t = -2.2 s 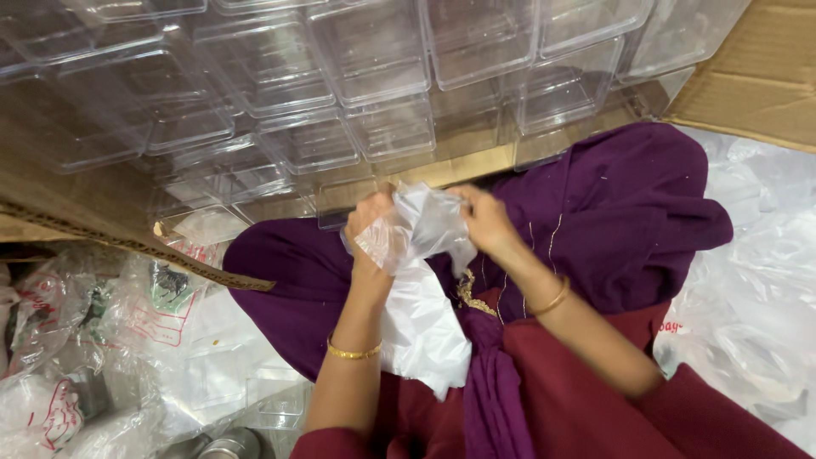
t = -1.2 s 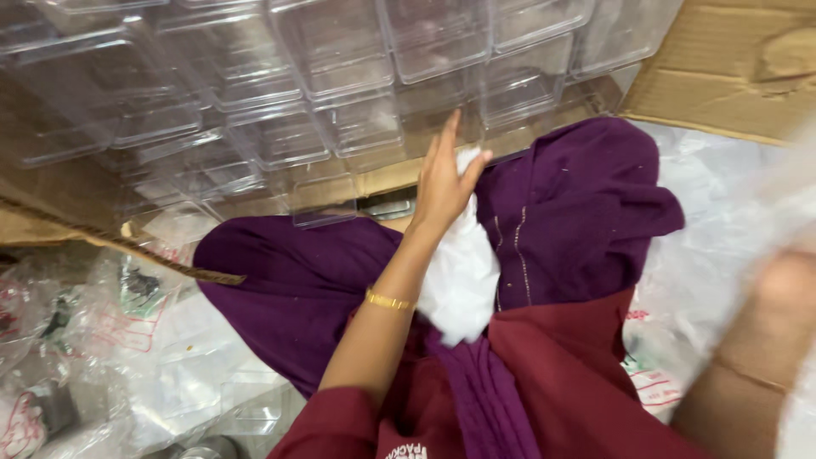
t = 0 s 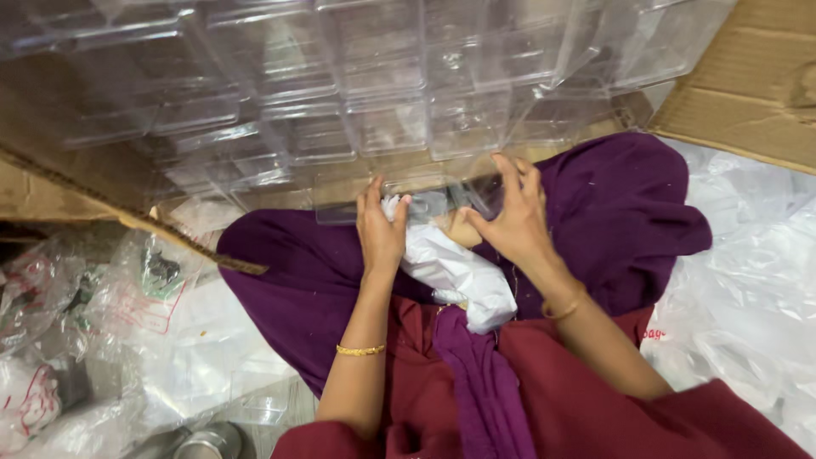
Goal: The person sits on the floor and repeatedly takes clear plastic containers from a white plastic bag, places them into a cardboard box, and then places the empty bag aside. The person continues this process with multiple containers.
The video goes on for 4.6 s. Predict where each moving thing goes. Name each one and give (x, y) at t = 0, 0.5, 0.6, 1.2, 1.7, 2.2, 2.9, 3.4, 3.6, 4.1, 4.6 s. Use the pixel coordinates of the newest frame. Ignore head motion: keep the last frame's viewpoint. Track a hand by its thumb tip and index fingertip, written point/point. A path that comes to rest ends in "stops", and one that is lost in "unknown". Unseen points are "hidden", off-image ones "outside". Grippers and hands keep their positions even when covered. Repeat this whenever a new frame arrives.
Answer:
bunch of white plastic bags: (456, 270) (472, 355) (471, 355) (484, 393) (495, 401) (435, 376) (441, 266) (449, 236) (441, 238) (456, 274) (371, 327)
clear plastic container: (440, 204) (455, 261) (455, 263) (462, 281) (482, 289) (456, 265) hidden hidden hidden hidden (428, 243)
clear plastic container: (527, 91) (527, 91) (527, 91) (527, 91) (527, 91) (527, 91) (519, 93) (533, 101) (536, 96) (498, 178) (381, 263)
left hand: (408, 196)/(377, 171) (449, 284)/(437, 234) (445, 278)/(445, 236) (437, 267)/(475, 254) (469, 279)/(488, 283) (430, 301)/(403, 267) (489, 142)/(439, 80) (494, 111)/(492, 66) (484, 117)/(475, 73) (457, 190)/(448, 157) (364, 271)/(364, 241)
right hand: (465, 216)/(496, 158) (476, 288)/(477, 235) (484, 288)/(480, 238) (501, 331)/(515, 234) (509, 351)/(509, 228) (454, 317)/(476, 211) (520, 121)/(589, 70) (529, 145)/(623, 26) (527, 144)/(608, 14) (521, 207)/(565, 120) (589, 264)/(606, 196)

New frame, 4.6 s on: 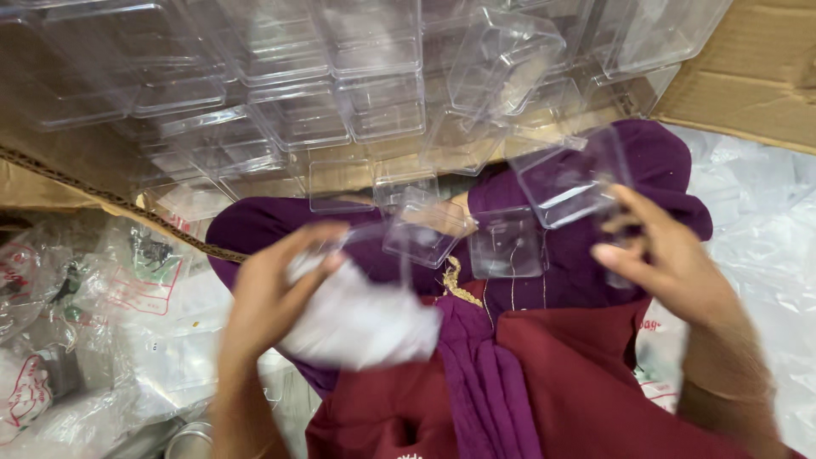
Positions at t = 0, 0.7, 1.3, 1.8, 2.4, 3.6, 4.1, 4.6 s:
bunch of white plastic bags: (361, 319) (369, 390) (398, 399) (397, 405) (397, 413) (348, 367) (380, 365) (401, 375)
clear plastic container: (370, 255) (405, 297) (419, 315) (428, 321) (429, 329) (343, 211) stops
clear plastic container: (506, 64) (506, 64) (506, 64) (506, 64) (506, 64) (506, 64) (506, 64) (478, 299)
clear plastic lid: (546, 144) (546, 144) (546, 144) (546, 144) (546, 144) (546, 144) (570, 187) (583, 331)
left hand: (353, 262)/(353, 232) (422, 349)/(382, 229) (403, 303)/(427, 256) (411, 314)/(435, 263) (417, 310)/(445, 271) (355, 267)/(335, 237) (415, 268)/(408, 243) (437, 290)/(466, 269)
right hand: (582, 253)/(601, 184) (503, 299)/(432, 276) (470, 368)/(452, 242) (471, 371)/(454, 250) (468, 384)/(454, 259) (451, 308)/(435, 279) (535, 165)/(555, 98) (517, 309)/(482, 240)

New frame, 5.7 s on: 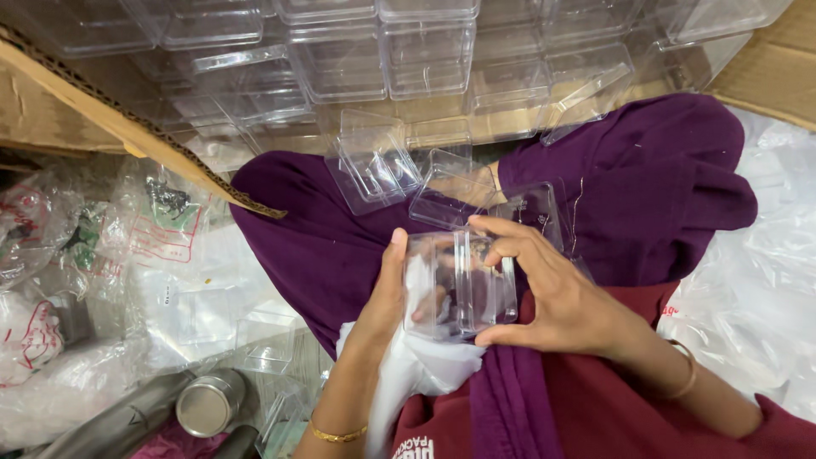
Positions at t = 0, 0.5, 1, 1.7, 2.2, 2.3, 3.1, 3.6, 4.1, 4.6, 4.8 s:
bunch of white plastic bags: (418, 363) (422, 363) (424, 368) (384, 338) (423, 355) (420, 361) (421, 376) (425, 370) stops
clear plastic container: (459, 283) (464, 284) (468, 288) (487, 254) stops
clear plastic container: (587, 87) (587, 87) (587, 87) (571, 97) (495, 266) (490, 268) (465, 279) (473, 272) (477, 273) stops
left hand: (395, 231)/(458, 246) (416, 229)/(477, 253) (423, 235)/(485, 268) (394, 238)/(379, 205) (426, 250)/(466, 217) (427, 257)/(462, 221) (426, 269)/(454, 230) (440, 264)/(456, 226) (449, 266)/(465, 227) stops
right hand: (486, 335)/(488, 259) (497, 345)/(493, 224) (496, 352)/(491, 230) (589, 134)/(574, 66) (505, 270)/(475, 206) (497, 263)/(476, 217) (499, 318)/(489, 214) (506, 335)/(514, 209) (514, 335)/(510, 214) (515, 337)/(508, 212) (513, 341)/(503, 215)

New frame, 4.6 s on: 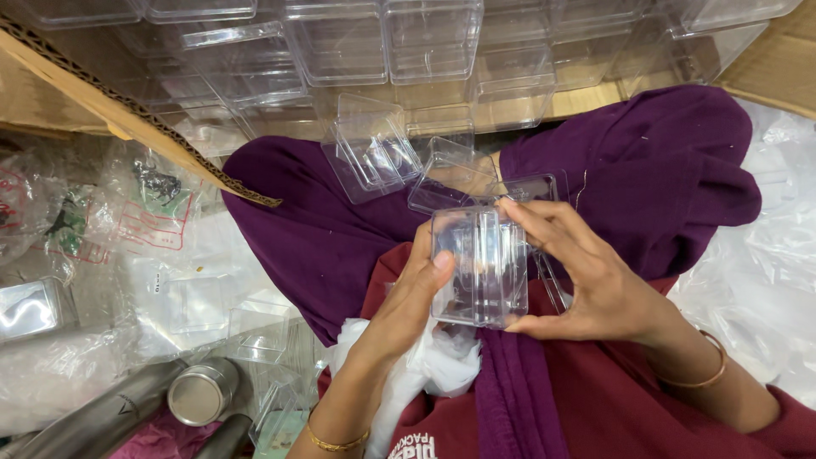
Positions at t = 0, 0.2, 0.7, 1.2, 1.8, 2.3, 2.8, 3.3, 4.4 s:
bunch of white plastic bags: (421, 366) (423, 368) (417, 370) (367, 319) (405, 309) (397, 369) (378, 331) (412, 307) (334, 347)
clear plastic container: (478, 265) (478, 267) (471, 264) (437, 193) (441, 206) (441, 206) (441, 206) (441, 206) hidden
clear plastic bag: hidden hidden hidden hidden hidden (465, 340) (538, 272) (662, 250) (391, 173)
left hand: (447, 256)/(464, 219) (447, 257)/(464, 221) (447, 259)/(457, 227) (345, 205)/(322, 171) (406, 240)/(392, 226) (407, 318)/(405, 318) (501, 297)/(502, 285) (549, 281)/(562, 261) (307, 249)/(299, 236)
right hand: (511, 332)/(508, 204) (508, 336)/(502, 207) (499, 331)/(486, 207) (436, 243)/(434, 160) (471, 236)/(460, 223) (494, 300)/(480, 316) (587, 281)/(569, 251) (632, 310)/(624, 285) (423, 236)/(407, 215)

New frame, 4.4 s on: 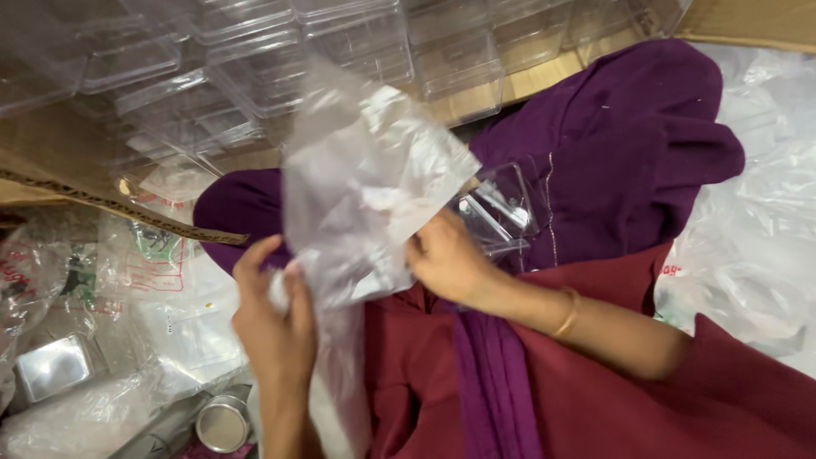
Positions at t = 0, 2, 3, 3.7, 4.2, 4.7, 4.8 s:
bunch of white plastic bags: (334, 363) (372, 247) (404, 363) (449, 332) (474, 308) (545, 241) (543, 248)
clear plastic container: hidden (470, 239) (472, 296) (515, 240) (594, 215) (690, 179) (690, 179)
clear plastic bag: (363, 185) outside hidden hidden hidden hidden hidden
left hand: (293, 273)/(284, 262) (483, 216)/(485, 173) (445, 315)/(473, 236) (470, 211)/(507, 195) (561, 188)/(554, 147) (585, 125)/(605, 135) (606, 175)/(608, 167)
right hand: (407, 240)/(388, 222) outside (604, 220)/(639, 153) (544, 303)/(558, 171) (585, 280)/(659, 140) (604, 218)/(607, 196) (614, 210)/(611, 198)

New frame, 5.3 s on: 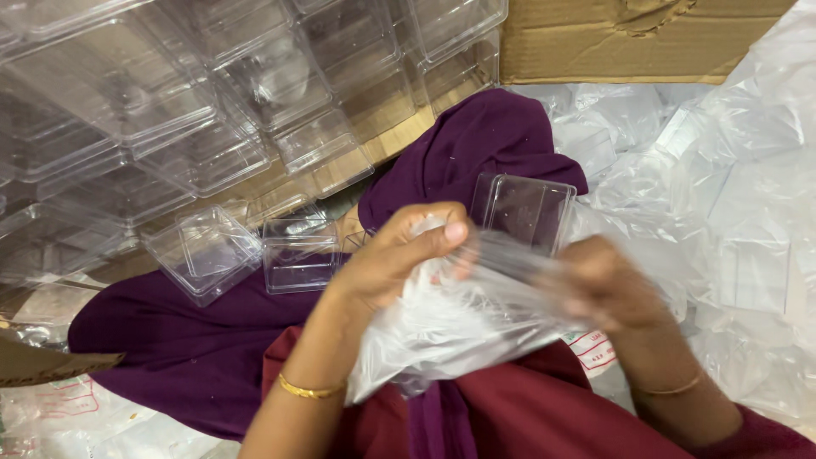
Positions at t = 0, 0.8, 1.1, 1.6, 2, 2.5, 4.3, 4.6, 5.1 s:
bunch of white plastic bags: (427, 325) (372, 289) (386, 263) (431, 281) (401, 319) (346, 340) (335, 356) (350, 354) (356, 358)
clear plastic container: (523, 217) (537, 254) (557, 370) hidden hidden hidden hidden hidden hidden
clear plastic bag: (516, 280) (534, 260) (543, 327) (783, 57) hidden hidden hidden hidden hidden
clear plastic bag: hidden hidden hidden hidden (436, 274) (355, 276) hidden hidden hidden
clear plastic bag: hidden hidden hidden hidden hidden hidden hidden (379, 293) (407, 287)
left hand: (468, 224)/(457, 253) (465, 213)/(473, 197) (506, 201)/(506, 162) (475, 210)/(470, 216) (422, 254)/(426, 257) (298, 254)/(280, 241) (296, 241)/(327, 242) (359, 264)/(345, 270) (367, 244)/(353, 243)
right hand: (601, 260)/(582, 286) (538, 206)/(527, 201) (557, 246)/(511, 261) (727, 77)/(745, 61) (475, 235)/(467, 232) (373, 216)/(357, 199) (364, 287)/(351, 265) (399, 253)/(397, 252) (451, 235)/(449, 240)

